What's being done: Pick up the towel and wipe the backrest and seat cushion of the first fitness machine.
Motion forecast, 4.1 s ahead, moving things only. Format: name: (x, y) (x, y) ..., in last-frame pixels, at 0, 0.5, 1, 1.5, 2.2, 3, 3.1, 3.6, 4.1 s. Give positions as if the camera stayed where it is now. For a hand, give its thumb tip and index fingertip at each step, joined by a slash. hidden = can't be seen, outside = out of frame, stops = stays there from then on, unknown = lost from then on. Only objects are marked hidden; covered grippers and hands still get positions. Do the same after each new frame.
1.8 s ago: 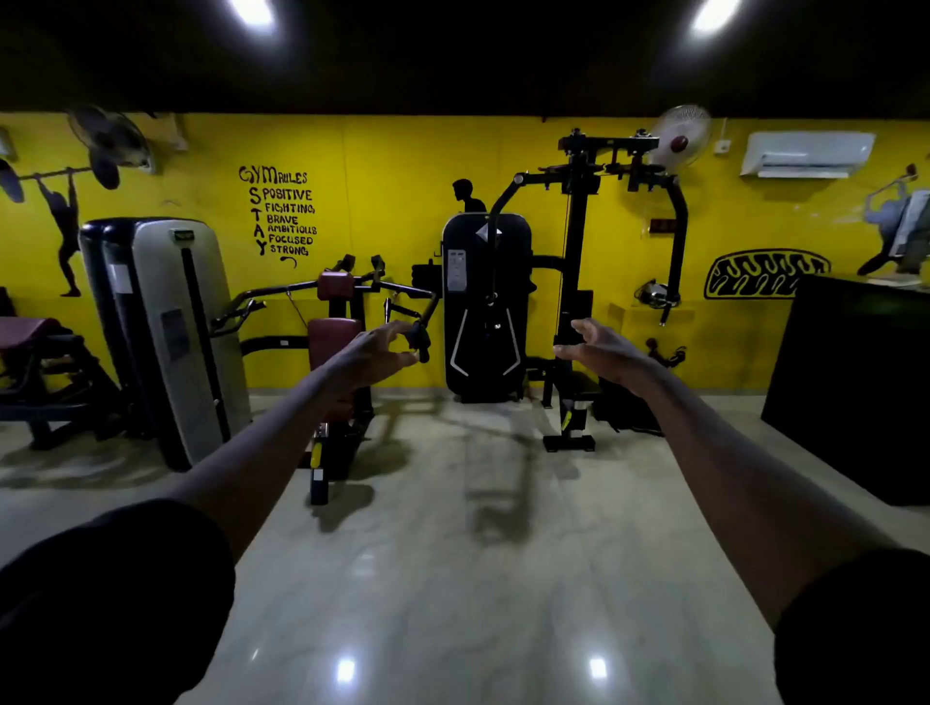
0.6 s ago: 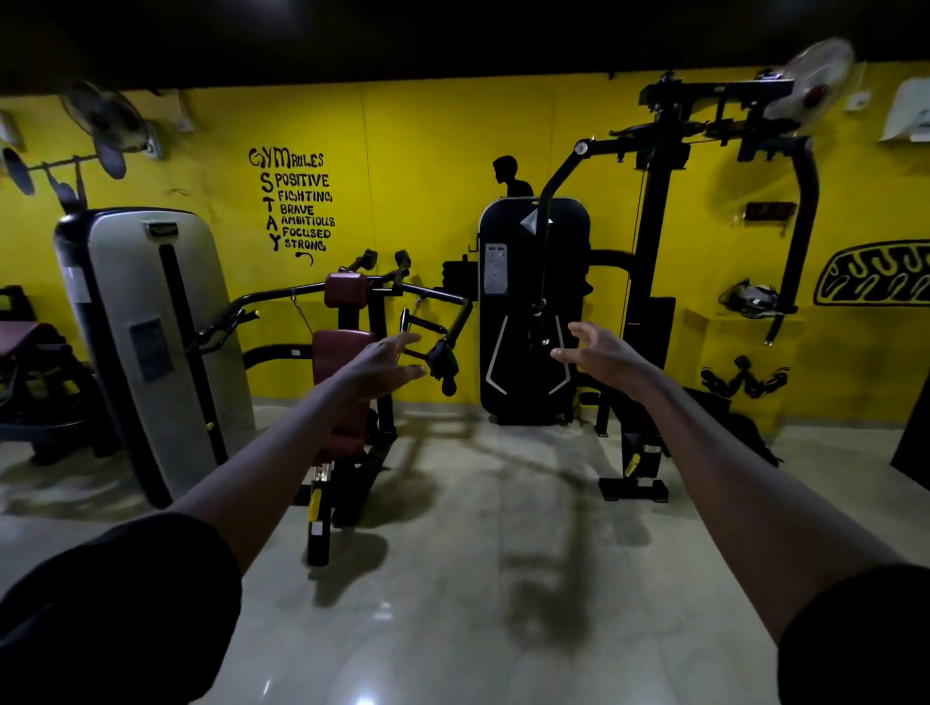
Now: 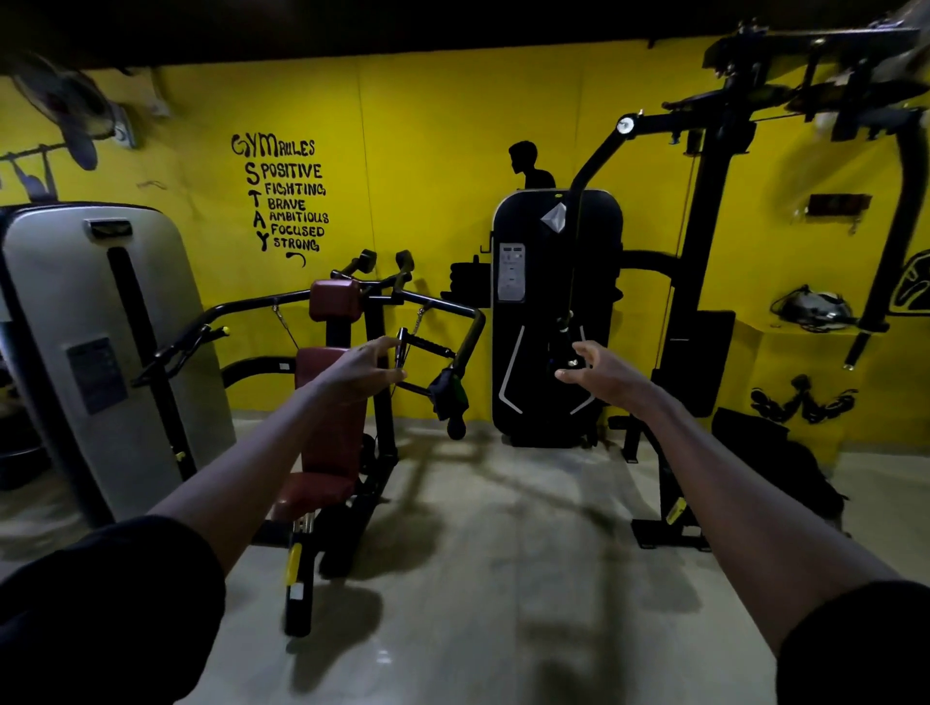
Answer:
green and dark grey towel: (448, 395) (448, 395) (448, 395) (449, 396) (455, 391) (631, 345) (641, 343) (684, 327) (698, 337)
left hand: (409, 376)/(403, 347) (408, 339)/(401, 318) (396, 334)/(392, 320) (407, 345)/(402, 334) (421, 343)/(419, 333) (573, 335)/(570, 332) (594, 333)/(593, 335) (658, 332)/(660, 342) (679, 323)/(685, 332)
right hand: (554, 374)/(575, 346) (508, 332)/(522, 314) (461, 332)/(473, 318) (464, 373)/(445, 370) (475, 351)/(476, 356) (622, 293)/(629, 295) (638, 290)/(645, 292) (696, 272)/(701, 278) (734, 281)/(733, 289)

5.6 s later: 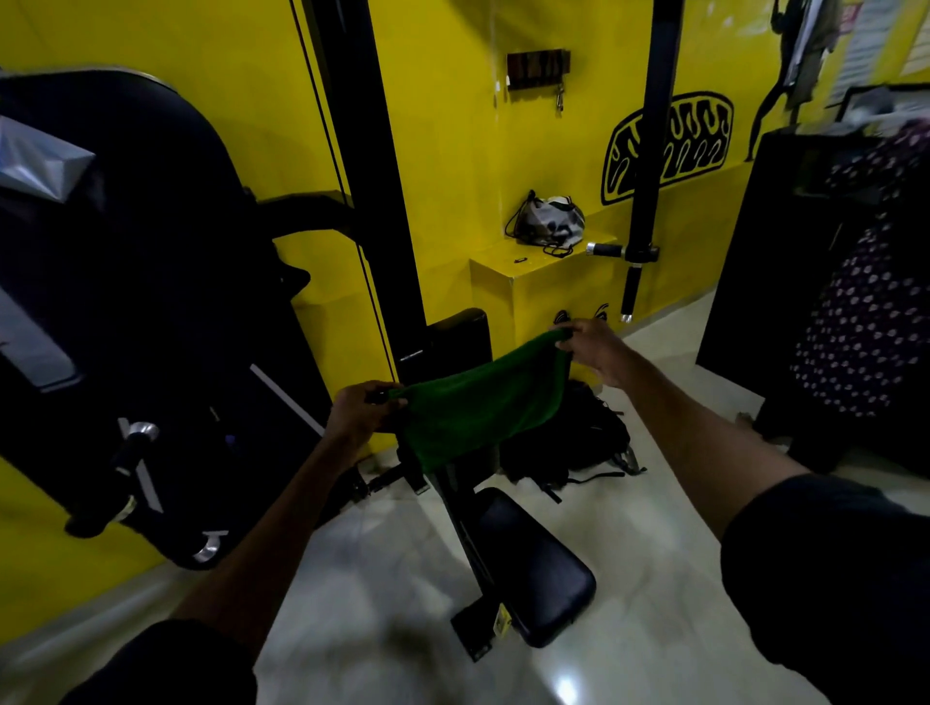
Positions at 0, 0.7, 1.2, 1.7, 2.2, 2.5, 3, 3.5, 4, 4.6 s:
green and dark grey towel: (484, 403) (494, 357) (503, 354) (499, 355) (464, 356) (472, 362) (509, 346) (464, 309) (434, 330) (473, 308)
left hand: (405, 406)/(400, 394) (432, 319)/(436, 341) (483, 331)/(475, 317) (469, 375)/(471, 362) (443, 320)/(463, 339) (463, 350)/(461, 345) (456, 355)/(455, 344) (434, 335)/(427, 319) (401, 340)/(421, 348) (436, 324)/(434, 326)
right hand: (557, 347)/(548, 333) (517, 282)/(525, 300) (483, 317)/(468, 304) (474, 317)/(485, 315) (480, 379)/(467, 349) (479, 374)/(481, 341) (502, 351)/(518, 325) (457, 325)/(463, 304) (418, 333)/(427, 313) (465, 312)/(476, 300)

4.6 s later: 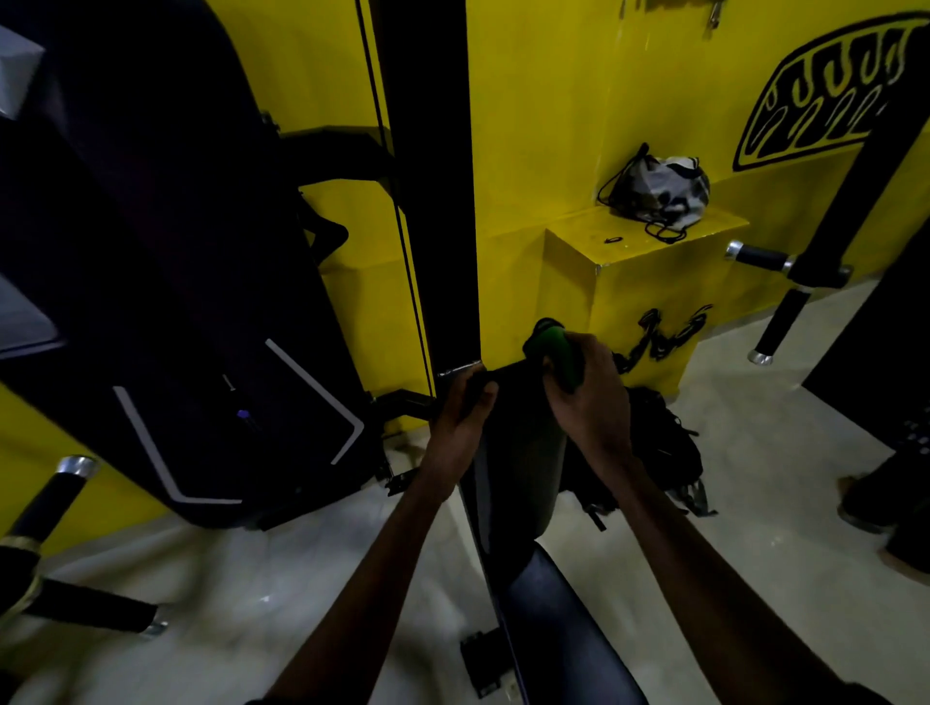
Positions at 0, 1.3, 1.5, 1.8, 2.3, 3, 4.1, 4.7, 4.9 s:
green and dark grey towel: (557, 358) (568, 438) (572, 449) (564, 450) (559, 476) (550, 502) (535, 525) (563, 470) (556, 450)
left hand: (494, 385)/(490, 373) (568, 397)/(533, 342) (569, 395)/(533, 342) (566, 395)/(533, 342) (539, 484)/(571, 449) (528, 485)/(566, 457) (522, 461)/(538, 419) (464, 437)/(495, 397) (469, 432)/(490, 393)
right hand: (543, 363)/(562, 342) (578, 419)/(573, 405) (583, 419)/(568, 416) (571, 433)/(564, 426) (569, 462)/(569, 457) (559, 493)/(561, 492) (542, 515)/(546, 524) (545, 481)/(563, 473) (542, 455)/(577, 440)

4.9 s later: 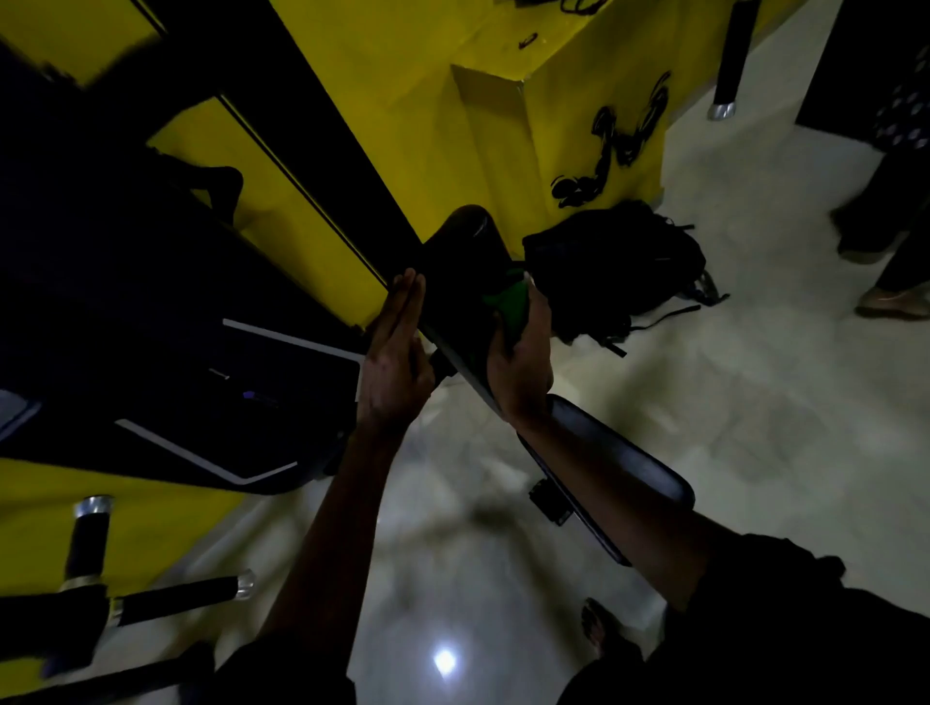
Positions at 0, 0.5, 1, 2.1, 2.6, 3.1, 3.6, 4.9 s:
green and dark grey towel: (510, 308) (484, 307) (418, 288) (427, 344) (431, 361) (468, 360) (490, 384) (541, 390)
left hand: (410, 329)/(412, 282) (407, 330)/(390, 287) (434, 377)/(418, 356) (501, 416)/(460, 375) (508, 412)/(461, 378) (530, 445)/(479, 433) (544, 476)/(497, 469) (503, 411)/(470, 400)
right hand: (497, 319)/(529, 289) (472, 312)/(490, 265) (416, 307)/(392, 256) (457, 338)/(398, 334) (455, 357)/(403, 351) (475, 397)/(437, 386) (507, 420)/(463, 411) (554, 404)/(524, 420)

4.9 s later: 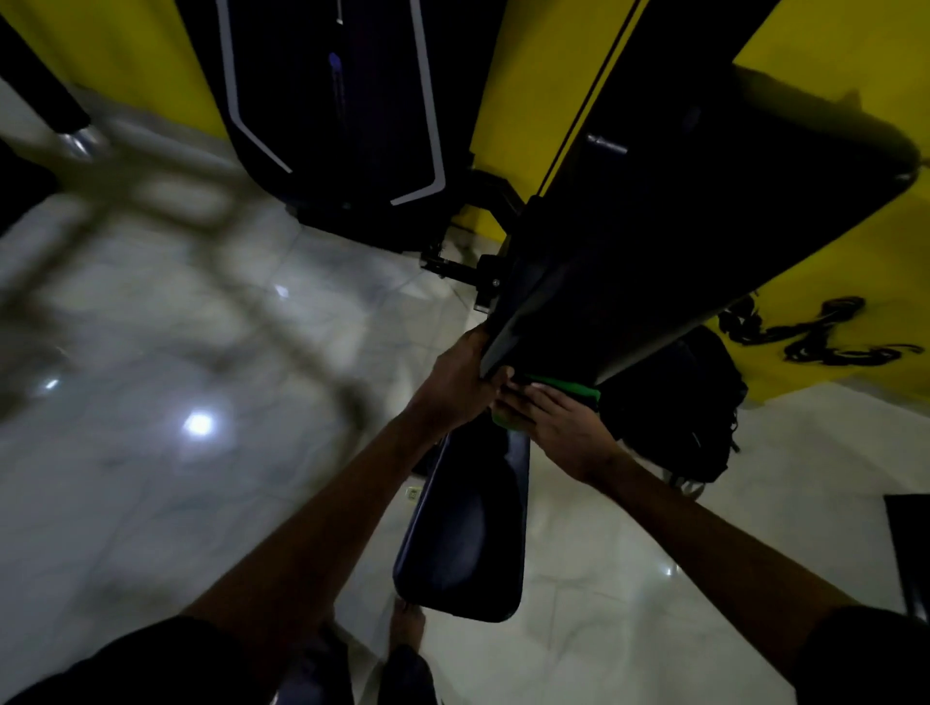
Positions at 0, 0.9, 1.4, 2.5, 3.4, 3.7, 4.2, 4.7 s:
green and dark grey towel: (546, 398) (585, 400) (636, 363) (548, 416) (469, 411) (459, 397) (453, 400) (521, 475)
left hand: (506, 367)/(494, 320) (573, 332)/(556, 267) (597, 273)/(585, 209) (548, 365)/(531, 307) (546, 360)/(523, 306) (538, 355)/(515, 314) (536, 352)/(518, 311) (451, 450)/(449, 421)
right hand: (537, 422)/(498, 397) (590, 414)/(621, 398) (636, 361)/(685, 365) (576, 403)/(578, 406) (499, 411)/(495, 398) (499, 408)/(485, 383) (487, 394)/(471, 386) (500, 460)/(520, 457)

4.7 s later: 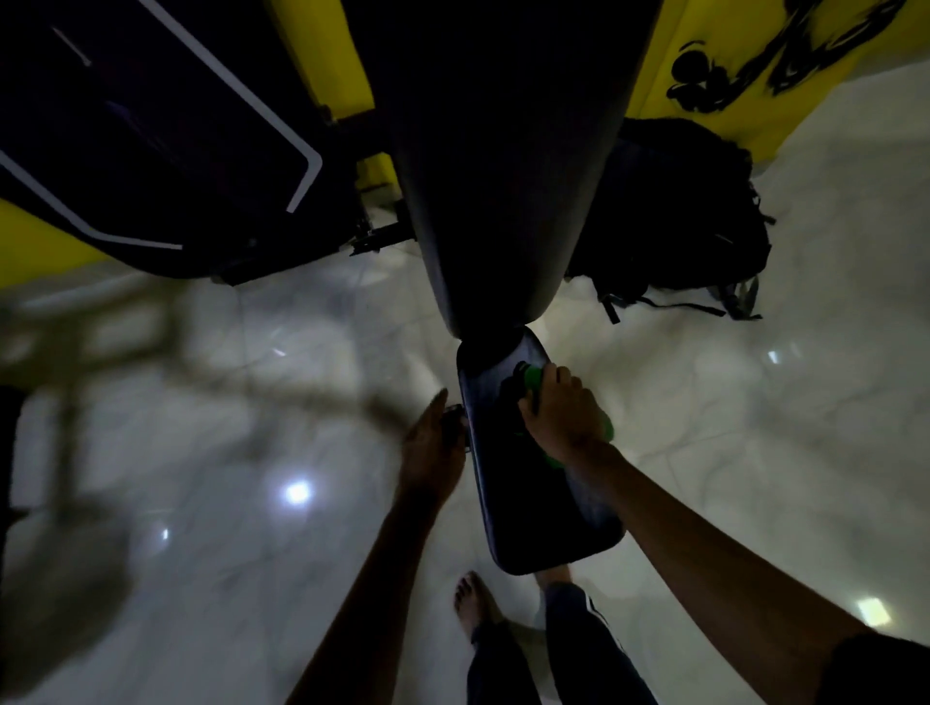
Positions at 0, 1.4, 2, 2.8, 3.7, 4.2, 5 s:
green and dark grey towel: (555, 400) (513, 414) (511, 407) (511, 392) (539, 399) (546, 383) (534, 431)
left hand: (465, 425)/(449, 397) (514, 520)/(480, 471) (513, 516)/(478, 467) (510, 482)/(469, 443) (508, 481)/(473, 446) (511, 482)/(471, 442) (504, 516)/(472, 487)
right hand: (525, 398)/(545, 381) (502, 404)/(497, 387) (483, 417)/(492, 363) (495, 405)/(503, 359) (519, 410)/(545, 367) (535, 397)/(564, 360) (506, 441)/(506, 395)

